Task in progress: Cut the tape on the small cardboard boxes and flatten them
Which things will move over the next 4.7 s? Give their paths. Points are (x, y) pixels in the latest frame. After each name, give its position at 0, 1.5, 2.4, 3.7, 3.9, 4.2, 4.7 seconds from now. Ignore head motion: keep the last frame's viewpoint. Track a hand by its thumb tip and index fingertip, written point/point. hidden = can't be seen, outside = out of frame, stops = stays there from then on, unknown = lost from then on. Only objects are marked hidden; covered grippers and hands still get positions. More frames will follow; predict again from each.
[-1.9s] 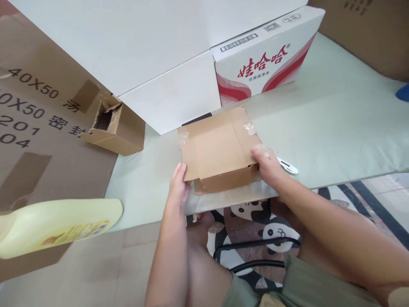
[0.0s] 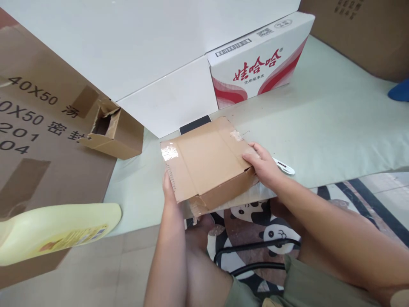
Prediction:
left hand: (172, 164)/(178, 167) (173, 167)/(174, 174) stops

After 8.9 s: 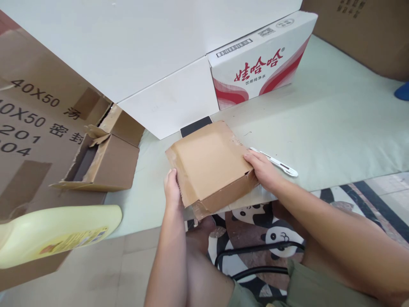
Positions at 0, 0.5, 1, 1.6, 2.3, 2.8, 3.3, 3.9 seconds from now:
small brown cardboard box: (212, 168) (212, 168) (212, 169) (212, 168) (212, 167) (212, 168) (212, 168) (211, 159)
left hand: (176, 168)/(179, 173) (176, 168)/(179, 174) (176, 168)/(179, 173) (177, 168)/(179, 173) (178, 168)/(185, 170) (177, 167)/(184, 171) (178, 167)/(183, 171) (170, 177)/(179, 171)
right hand: (244, 154)/(241, 161) (244, 154)/(242, 161) (243, 153)/(240, 161) (243, 154)/(241, 161) (243, 154)/(239, 161) (243, 154)/(237, 160) (242, 154)/(236, 160) (246, 148)/(240, 147)

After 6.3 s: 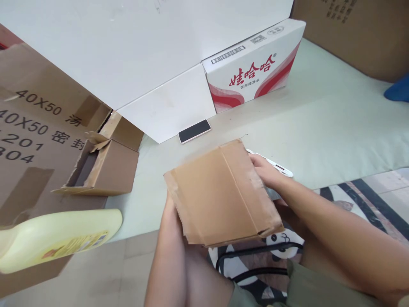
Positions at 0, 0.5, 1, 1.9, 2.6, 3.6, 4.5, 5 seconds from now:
small brown cardboard box: (220, 194) (223, 191) (225, 188) (197, 161) (209, 162) outside (325, 39) (325, 39)
small brown cardboard box: (104, 167) (104, 167) (104, 167) (104, 167) (104, 167) (104, 167) (104, 167) (116, 172)

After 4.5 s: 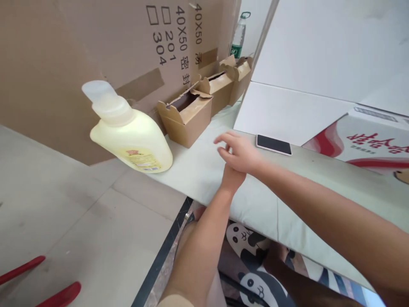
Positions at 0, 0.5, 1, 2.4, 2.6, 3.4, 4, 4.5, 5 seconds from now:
small brown cardboard box: (187, 118) (194, 120) (273, 200) (283, 187) (274, 194) (292, 175) (262, 179) (256, 177) (259, 180)
white utility knife: (341, 225) (341, 225) (341, 225) (341, 225) (341, 225) (341, 225) (341, 225) (353, 217) (351, 214)
right hand: (222, 149)/(215, 146) (191, 130)/(184, 127) (313, 238)/(306, 249) (316, 214)/(337, 186) (308, 237)/(332, 210) unknown

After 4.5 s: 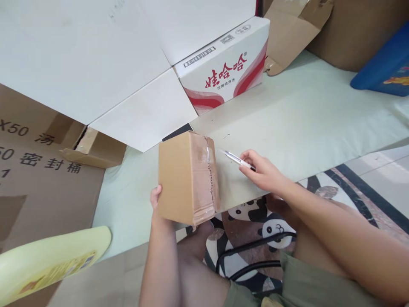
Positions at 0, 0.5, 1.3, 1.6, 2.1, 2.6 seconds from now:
small brown cardboard box: (188, 177) (190, 179) (194, 179) (195, 178) (186, 169) (201, 171)
white utility knife: (238, 160) (231, 163) (231, 173) (229, 178) (239, 170) (243, 153)
left hand: (160, 186)/(168, 181) (166, 188)/(175, 180) (171, 186)/(172, 172) (172, 184)/(172, 172) (159, 183)/(165, 177) (181, 179)/(189, 176)
right hand: (241, 165)/(237, 163) (235, 168)/(225, 162) (232, 177)/(225, 174) (233, 182)/(227, 173) (240, 176)/(231, 172) (228, 186)/(220, 162)

